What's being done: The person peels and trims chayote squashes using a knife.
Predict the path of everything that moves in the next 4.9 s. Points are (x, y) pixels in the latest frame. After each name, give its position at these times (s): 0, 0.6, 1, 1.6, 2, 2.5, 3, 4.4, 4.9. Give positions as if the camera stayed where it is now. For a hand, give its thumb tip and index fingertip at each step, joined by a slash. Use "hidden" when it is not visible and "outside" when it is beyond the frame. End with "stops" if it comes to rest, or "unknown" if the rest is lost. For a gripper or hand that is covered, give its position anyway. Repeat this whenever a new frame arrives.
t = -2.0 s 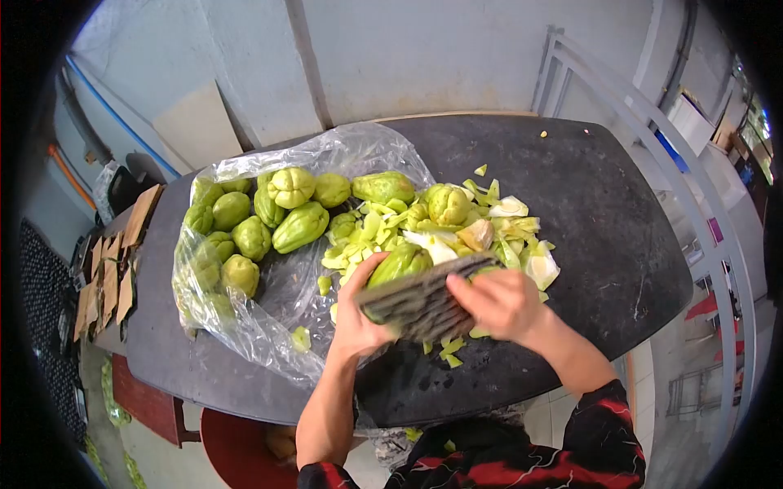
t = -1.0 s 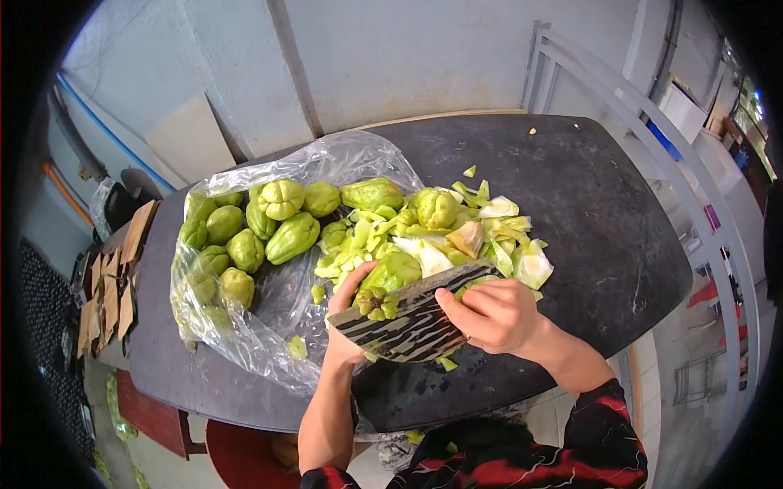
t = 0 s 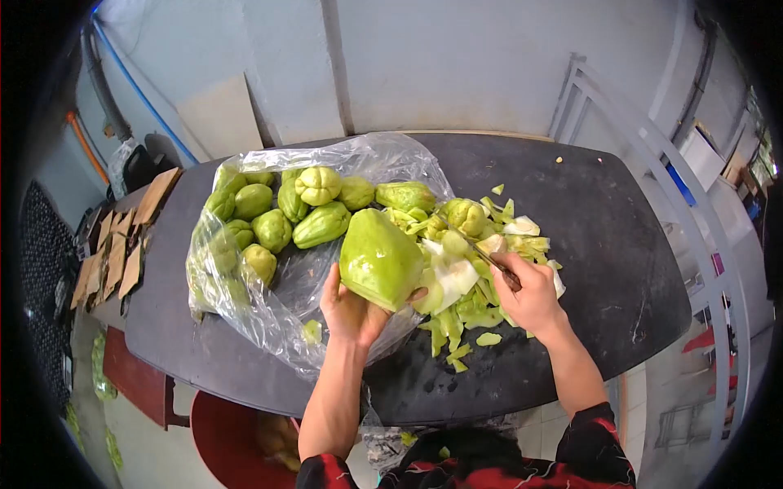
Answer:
large green chayote squash: (379, 259) (374, 273) (379, 275) (376, 275) (388, 275) (395, 287) (395, 285) (388, 275) (396, 278)
cleaver with black-striped blade: (480, 254) (404, 322) (405, 317) (427, 298) (423, 311) (436, 288) (427, 304) (425, 314) (412, 326)
left hand: (324, 262)/(376, 237) (333, 267)/(377, 251) (340, 269)/(375, 254) (336, 268)/(371, 249) (353, 275)/(385, 252) (357, 281)/(395, 258) (349, 290)/(390, 260) (351, 275)/(379, 255) (357, 280)/(391, 257)
right hand: (495, 273)/(495, 258) (443, 312)/(427, 300) (445, 303)/(432, 288) (462, 301)/(450, 280) (465, 308)/(453, 284) (472, 298)/(461, 273) (469, 300)/(458, 281) (464, 313)/(454, 287) (457, 319)/(442, 300)

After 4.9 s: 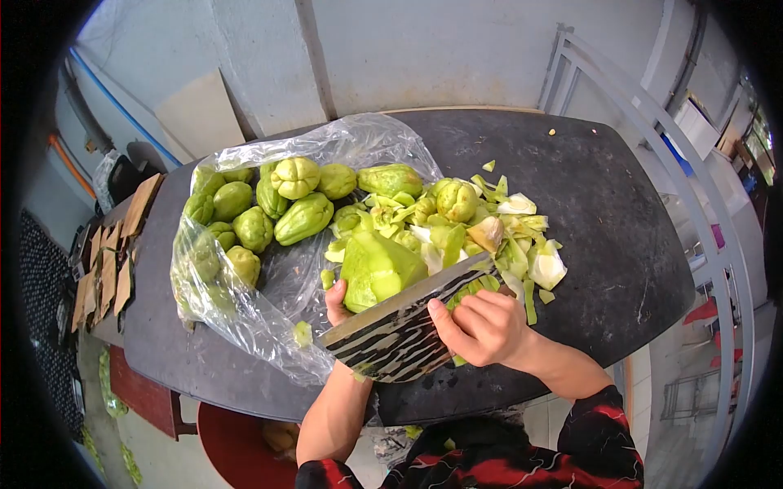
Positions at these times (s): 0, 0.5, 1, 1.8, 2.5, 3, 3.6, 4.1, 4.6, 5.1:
large green chayote squash: (382, 274) (370, 273) (378, 276) (380, 278) (396, 301) (388, 296) (374, 272) (371, 281) (386, 297) (386, 298)
cleaver with black-striped blade: (401, 329) (420, 297) (416, 317) (426, 296) (433, 276) (443, 249) (412, 318) (424, 289) (430, 282) (433, 269)
left hand: (339, 281)/(376, 251) (328, 278)/(366, 251) (333, 283)/(368, 248) (343, 295)/(382, 247) (352, 306)/(393, 258) (341, 303)/(394, 252) (328, 277)/(369, 247) (319, 280)/(369, 253) (330, 292)/(376, 255) (333, 296)/(374, 257)
right hand: (451, 318)/(433, 300) (464, 293)/(451, 273) (462, 309)/(447, 289) (471, 300)/(456, 273) (471, 283)/(459, 262) (477, 266)/(471, 247) (458, 306)/(443, 288) (465, 287)/(457, 266) (470, 288)/(462, 262) (472, 284)/(465, 258)

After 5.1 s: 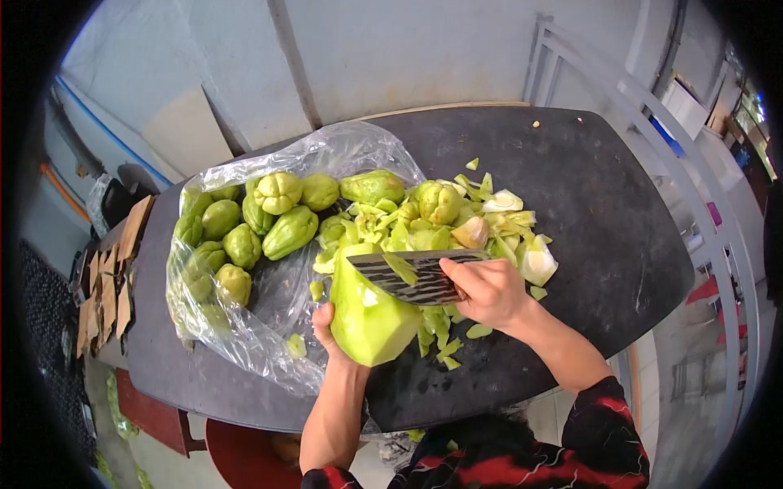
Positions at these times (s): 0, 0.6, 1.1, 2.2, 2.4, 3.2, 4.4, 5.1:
large green chayote squash: (371, 308) (366, 313) (345, 286) (356, 284) (346, 294) (363, 305) (365, 278) (354, 288)
cleaver with black-striped blade: (415, 276) (414, 283) (409, 294) (393, 335) (406, 290) (412, 284) (396, 327) (406, 300)
left hand: (317, 309)/(356, 267) (307, 309)/(348, 267) (302, 283)/(339, 254) (302, 300)/(355, 258) (296, 299)/(338, 258) (304, 304)/(347, 262) (319, 282)/(361, 262) (312, 298)/(360, 260)
right hand: (456, 288)/(446, 263) (455, 284)/(443, 266) (455, 296)/(443, 271) (444, 327)/(425, 304) (450, 300)/(436, 275) (451, 295)/(440, 271) (442, 317)/(426, 297) (449, 301)/(436, 276)

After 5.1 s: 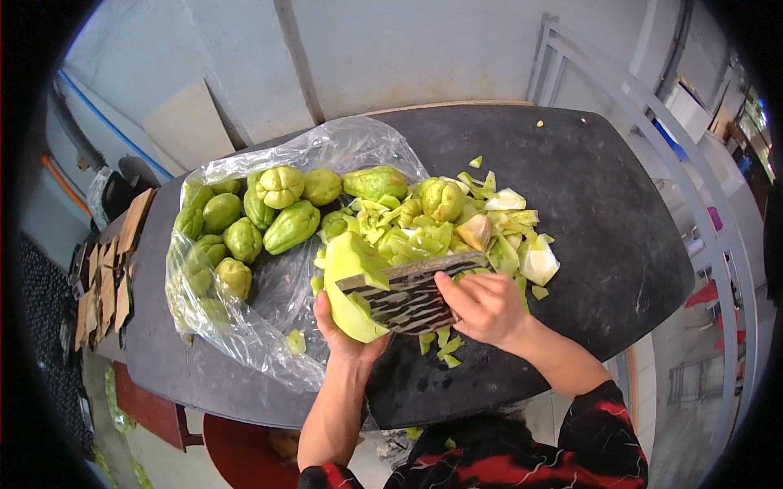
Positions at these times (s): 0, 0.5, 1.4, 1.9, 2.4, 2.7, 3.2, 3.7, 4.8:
cleaver with black-striped blade: (409, 297) (405, 312) (428, 249) (396, 330) (390, 338) (398, 310) (402, 324) (402, 321) (416, 284)
left hand: (314, 293)/(362, 256) (317, 308)/(361, 266) (303, 304)/(360, 257) (303, 284)/(361, 258) (307, 293)/(359, 259) (306, 292)/(349, 262) (300, 296)/(355, 259) (306, 280)/(351, 255) (302, 294)/(346, 255)
right hand: (451, 299)/(439, 273) (456, 316)/(437, 284) (465, 273)/(466, 260) (439, 319)/(428, 301) (434, 323)/(422, 309) (443, 307)/(432, 287) (447, 317)/(432, 296) (449, 314)/(434, 298) (458, 283)/(450, 266)

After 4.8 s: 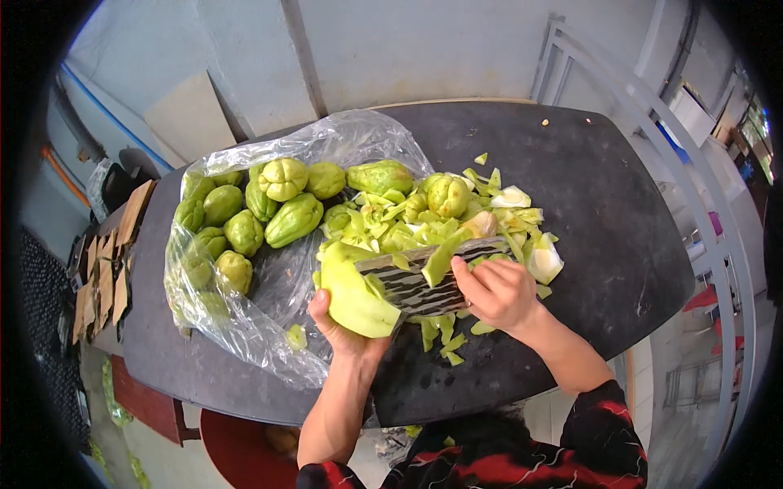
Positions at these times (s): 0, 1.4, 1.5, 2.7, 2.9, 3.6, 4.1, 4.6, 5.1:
large green chayote squash: (358, 291) (367, 285) (369, 285) (379, 302) (389, 307) (361, 282) (364, 287) (357, 290) (362, 293)
cleaver with black-striped blade: (422, 280) (402, 324) (403, 325) (421, 299) (432, 263) (402, 333) (395, 335) (421, 286) (407, 321)
left hand: (306, 289)/(350, 249) (320, 289)/(372, 254) (322, 291)/(376, 252) (353, 318)/(374, 249) (359, 319)/(389, 259) (310, 285)/(364, 248) (307, 287)/(362, 252) (303, 290)/(346, 251) (305, 302)/(365, 249)
right hand: (465, 280)/(457, 263) (450, 316)/(435, 298) (452, 318)/(436, 300) (468, 300)/(456, 280) (475, 274)/(461, 253) (448, 320)/(439, 304) (444, 319)/(429, 308) (455, 288)/(451, 269) (459, 312)/(448, 289)

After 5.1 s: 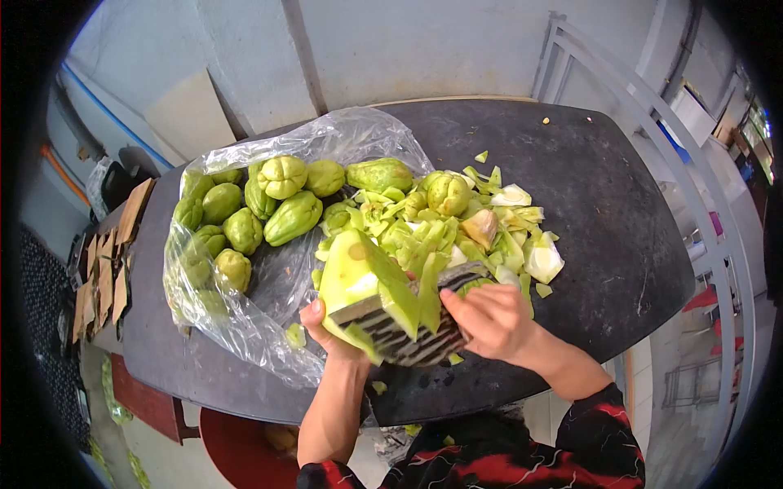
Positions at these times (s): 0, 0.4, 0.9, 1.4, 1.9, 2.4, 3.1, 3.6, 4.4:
large green chayote squash: (361, 292) (369, 295) (376, 297) (368, 284) (371, 297) (376, 305) (361, 286) (366, 285) (373, 286)
cleaver with black-striped blade: (406, 320) (406, 313) (432, 249) (404, 313) (417, 285) (430, 256) (414, 302) (411, 307) (412, 314)
left hand: (303, 301)/(364, 247) (313, 302)/(366, 248) (316, 296)/(370, 249) (318, 295)/(366, 252) (326, 294)/(371, 253) (332, 308)/(382, 254) (308, 288)/(356, 248) (321, 295)/(363, 252) (330, 304)/(371, 260)
right hand: (459, 311)/(448, 288) (460, 308)/(449, 290) (471, 268)/(466, 251) (458, 312)/(445, 288) (460, 293)/(449, 271) (466, 273)/(465, 259) (463, 298)/(452, 277) (456, 307)/(446, 286) (461, 307)/(449, 287)

